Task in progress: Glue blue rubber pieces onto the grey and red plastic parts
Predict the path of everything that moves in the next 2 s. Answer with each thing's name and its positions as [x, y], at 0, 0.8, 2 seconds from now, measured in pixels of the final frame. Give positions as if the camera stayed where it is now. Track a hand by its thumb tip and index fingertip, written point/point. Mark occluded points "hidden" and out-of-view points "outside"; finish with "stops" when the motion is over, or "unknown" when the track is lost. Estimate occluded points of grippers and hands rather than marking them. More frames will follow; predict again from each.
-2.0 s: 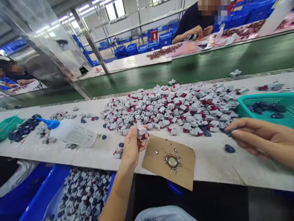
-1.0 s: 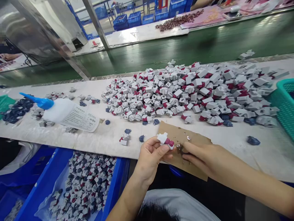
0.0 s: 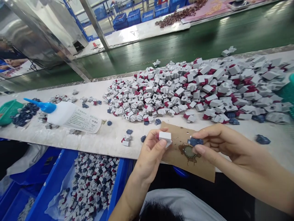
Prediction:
grey and red plastic part: [165, 138] [169, 136] [180, 146]
blue rubber piece: [195, 142] [194, 143] [192, 149]
left hand: [166, 138]/[164, 134] [173, 138]/[162, 139] [189, 152]/[179, 141]
right hand: [194, 145]/[191, 140] [196, 146]/[191, 141] [191, 153]/[191, 156]

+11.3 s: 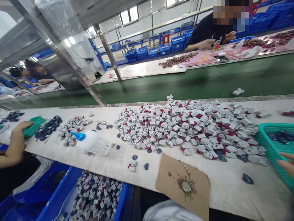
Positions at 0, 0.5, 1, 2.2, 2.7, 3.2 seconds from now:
grey and red plastic part: [170, 98] [170, 98] [163, 87] [161, 175] [158, 176] [165, 180]

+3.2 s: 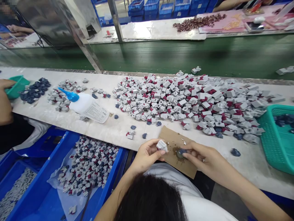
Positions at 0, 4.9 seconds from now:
right hand: [183, 153]/[179, 152] [191, 68]/[190, 66]

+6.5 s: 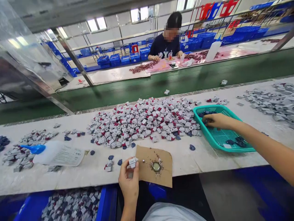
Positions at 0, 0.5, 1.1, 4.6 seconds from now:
blue rubber piece: [205, 121] [182, 147] [155, 166] hidden
left hand: [136, 160]/[133, 158] [138, 161]/[135, 158] [134, 168]/[131, 162] [143, 167]/[140, 163]
right hand: [202, 123]/[203, 123] [179, 157]/[176, 151] [156, 169]/[156, 167] [158, 165]/[158, 166]

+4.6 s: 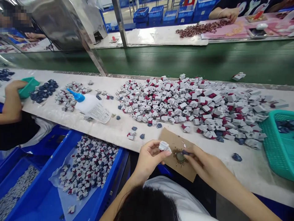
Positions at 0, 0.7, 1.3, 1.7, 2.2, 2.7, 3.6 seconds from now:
grey and red plastic part: [165, 147] [176, 160] hidden hidden hidden hidden hidden
blue rubber piece: [186, 152] [187, 163] hidden hidden hidden hidden hidden
grey and red plastic part: [239, 77] [239, 77] [239, 77] [239, 77] [209, 66] [228, 47] [162, 149]
blue rubber piece: hidden hidden hidden outside hidden hidden [184, 155]
left hand: [172, 153]/[166, 146] [190, 180]/[175, 159] unknown
right hand: [187, 156]/[186, 156] [189, 166]/[191, 175] [265, 154]/[257, 146] outside unknown

